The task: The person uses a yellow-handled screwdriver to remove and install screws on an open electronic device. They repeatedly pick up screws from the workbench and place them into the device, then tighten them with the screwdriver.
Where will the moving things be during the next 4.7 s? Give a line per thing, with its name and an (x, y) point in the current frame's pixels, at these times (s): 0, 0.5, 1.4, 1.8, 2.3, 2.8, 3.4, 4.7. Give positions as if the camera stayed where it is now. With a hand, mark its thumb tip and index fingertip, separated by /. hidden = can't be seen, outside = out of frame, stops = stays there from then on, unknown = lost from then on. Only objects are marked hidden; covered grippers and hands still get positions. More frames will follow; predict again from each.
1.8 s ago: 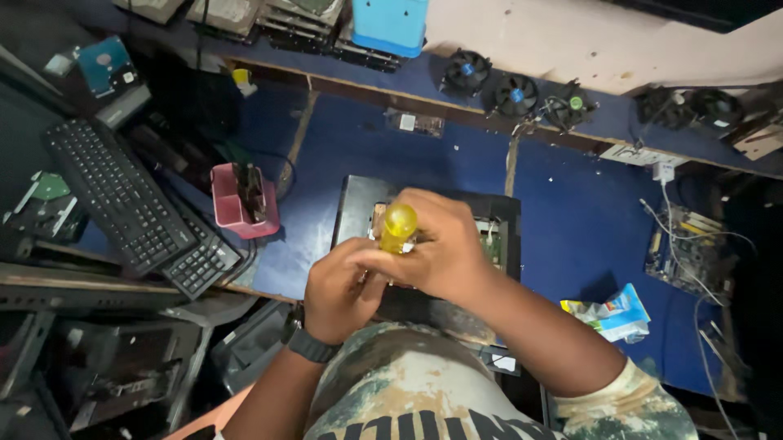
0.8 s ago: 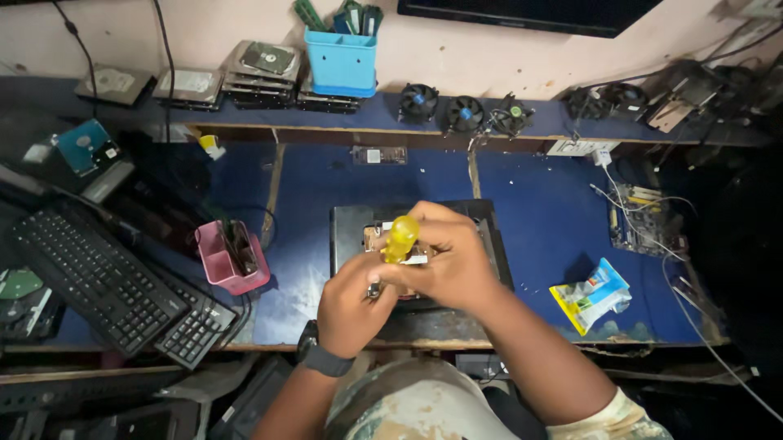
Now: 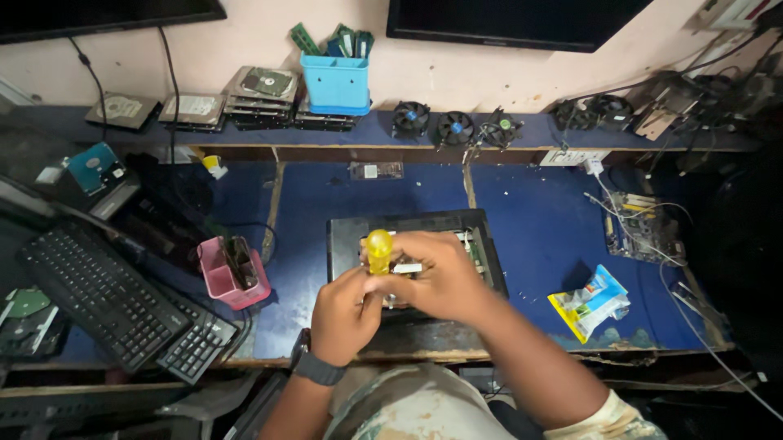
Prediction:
yellow-handled screwdriver: (379, 254) (385, 241) (379, 245) (381, 246) (329, 309) (283, 317) (282, 328) (241, 309)
left hand: (378, 284)/(379, 279) (385, 279)/(384, 272) (376, 284)/(379, 279) (375, 286)/(382, 278) (372, 300)/(374, 286) (350, 298)/(349, 284) (348, 309)/(347, 292) (313, 300)/(317, 286)
right hand: (371, 285)/(369, 251) (374, 270)/(380, 247) (371, 271)/(368, 246) (370, 273)/(368, 246) (527, 220)/(526, 218) (505, 281)/(510, 276) (506, 274)/(510, 273) (438, 288)/(438, 280)

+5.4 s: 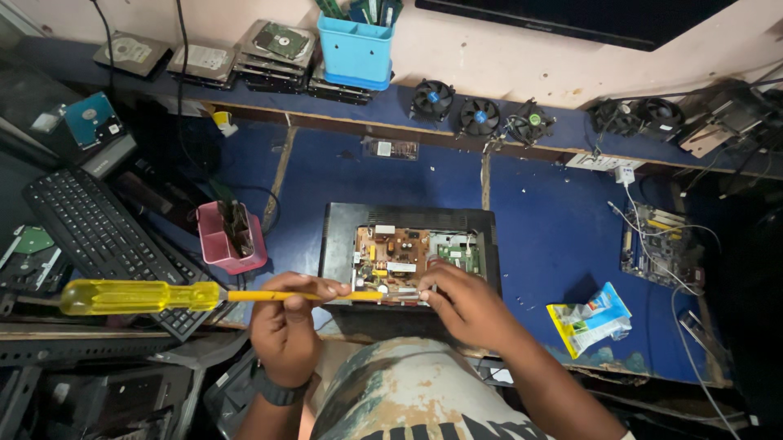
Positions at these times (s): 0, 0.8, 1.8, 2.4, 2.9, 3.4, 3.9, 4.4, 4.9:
yellow-handled screwdriver: (214, 295) (246, 291) (229, 295) (328, 199) (369, 166) (372, 172) (371, 173) (372, 173) (381, 177)
small metal screw: (422, 293) (411, 309) (417, 297) hidden hidden hidden hidden hidden hidden
left hand: (298, 300)/(307, 282) (333, 302)/(349, 285) (316, 297)/(330, 268) (359, 235)/(369, 215) (368, 217)/(369, 207) (368, 218)/(371, 205) (365, 219)/(370, 205) (370, 218)/(372, 206) (375, 213)/(379, 204)
right hand: (425, 297)/(425, 289) (420, 311)/(419, 309) (424, 288)/(417, 290) (372, 232)/(357, 155) (358, 194)/(342, 150) (363, 191)/(347, 156) (363, 192)/(346, 158) (364, 195)/(352, 162) (358, 201)/(357, 151)

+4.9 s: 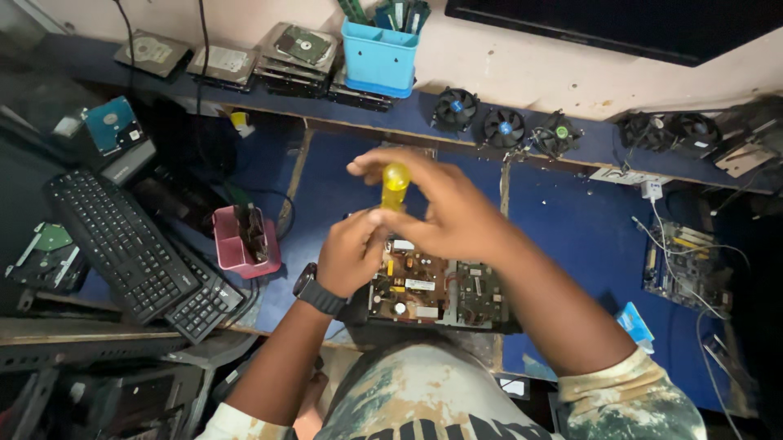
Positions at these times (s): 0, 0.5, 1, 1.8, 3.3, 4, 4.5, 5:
yellow-handled screwdriver: (394, 191) (398, 189) (392, 173) (399, 172) (399, 177) (415, 171) (400, 172) (408, 167)
left hand: (386, 226)/(390, 217) (390, 225)/(391, 223) (393, 215)/(389, 213) (387, 216)/(392, 208) (389, 215)/(386, 211) (403, 216)/(402, 204) (397, 212)/(402, 202) (404, 211)/(398, 203)
right hand: (370, 217)/(372, 166) (369, 216)/(379, 176) (368, 204)/(387, 165) (385, 199)/(394, 151) (372, 197)/(375, 161) (387, 191)/(403, 157) (383, 200)/(390, 152) (386, 183)/(419, 160)

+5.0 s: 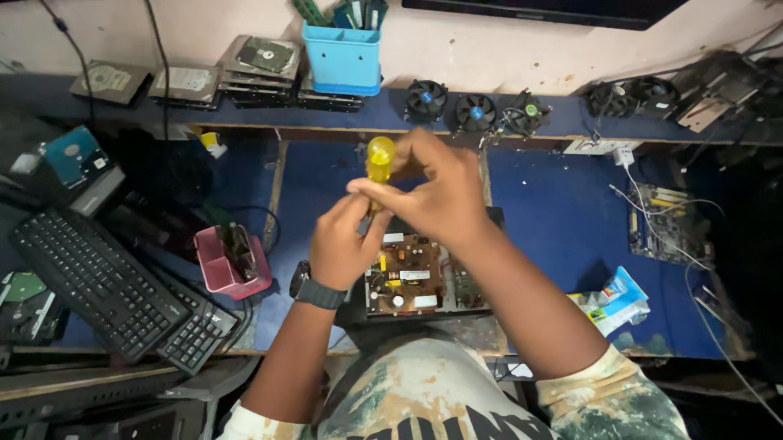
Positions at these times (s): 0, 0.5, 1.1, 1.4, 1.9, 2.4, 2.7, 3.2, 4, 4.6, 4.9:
yellow-handled screwdriver: (379, 165) (361, 166) (378, 160) (383, 159) (306, 235) (271, 271) (252, 281) (237, 289) (239, 272) (227, 288) (217, 319)
small metal screw: hidden hidden hidden hidden hidden hidden hidden hidden (458, 278) (453, 282) (448, 295)
left hand: (382, 209)/(375, 202) (375, 207)/(372, 203) (372, 210)/(379, 193) (373, 213)/(379, 199) (360, 233)/(363, 221) (329, 244)/(323, 242) (319, 251)/(311, 247) (308, 258)/(302, 251) (306, 275)/(306, 258) (303, 287)/(304, 269) (321, 311)/(317, 296)
right hand: (358, 184)/(388, 157) (374, 182)/(351, 126) (376, 177)/(389, 121) (371, 184)/(399, 132) (528, 202)/(531, 200) (524, 269)/(522, 261) (519, 268)/(517, 268) (529, 261)/(530, 266) (464, 285)/(472, 258) (458, 287)/(464, 261) (455, 300)/(453, 270)

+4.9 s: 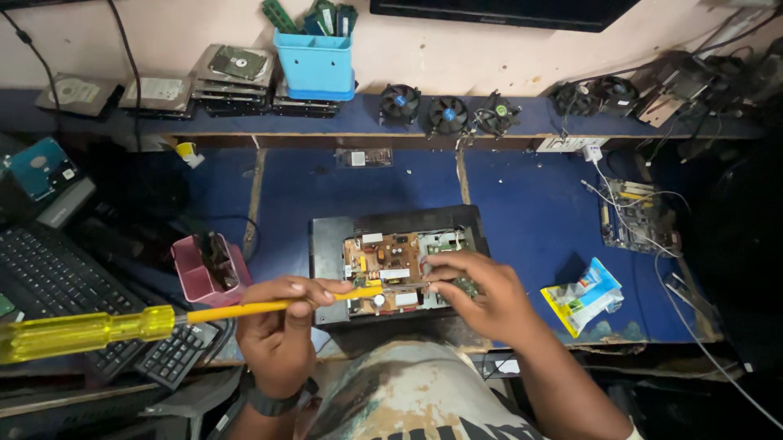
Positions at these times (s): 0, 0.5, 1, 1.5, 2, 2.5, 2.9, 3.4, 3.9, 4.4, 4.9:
yellow-handled screwdriver: (196, 317) (198, 355) (193, 360) (198, 351) (322, 234) (408, 185) (426, 183) (435, 186) (436, 186) (440, 191) (437, 179)
small metal screw: (428, 282) (426, 297) (430, 301) (430, 298) hidden hidden hidden hidden hidden hidden hidden
left hand: (302, 303)/(297, 289) (309, 329)/(307, 321) (303, 337)/(301, 326) (308, 328)/(307, 316) (393, 244)/(402, 233) (414, 226)/(416, 215) (426, 222)/(431, 208) (431, 224)/(434, 211) stops
right hand: (436, 287)/(432, 257) (435, 300)/(433, 276) (434, 308)/(433, 289) (435, 302)/(432, 277) (439, 244)/(433, 186) (426, 210)/(419, 157) (436, 204)/(428, 161) (441, 206)/(434, 165) (440, 208)/(433, 167) (428, 215)/(451, 180) (451, 192)/(443, 152)

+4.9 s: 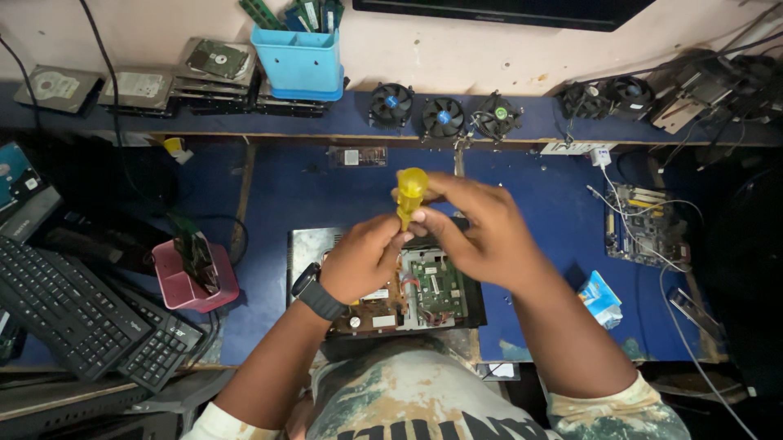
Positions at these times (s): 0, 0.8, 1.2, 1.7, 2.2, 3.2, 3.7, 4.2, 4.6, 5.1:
yellow-handled screwdriver: (410, 198) (427, 200) (423, 193) (421, 192) (431, 195) (429, 197) (419, 200) (429, 197) (442, 192) (424, 189)
left hand: (407, 238)/(409, 231) (415, 237)/(417, 223) (411, 232)/(414, 219) (416, 233)/(410, 215) (412, 232)/(419, 222) (410, 232)/(409, 222) (412, 241)/(411, 219) (407, 236)/(411, 225) (423, 235)/(416, 221) (413, 228)/(408, 225)
right hand: (418, 218)/(409, 176) (406, 221)/(409, 185) (394, 212)/(406, 177) (395, 212)/(427, 183) (419, 220)/(420, 181) (390, 213)/(416, 190) (402, 225)/(408, 191) (410, 228)/(411, 182) (397, 204)/(432, 188) (422, 210)/(420, 163)

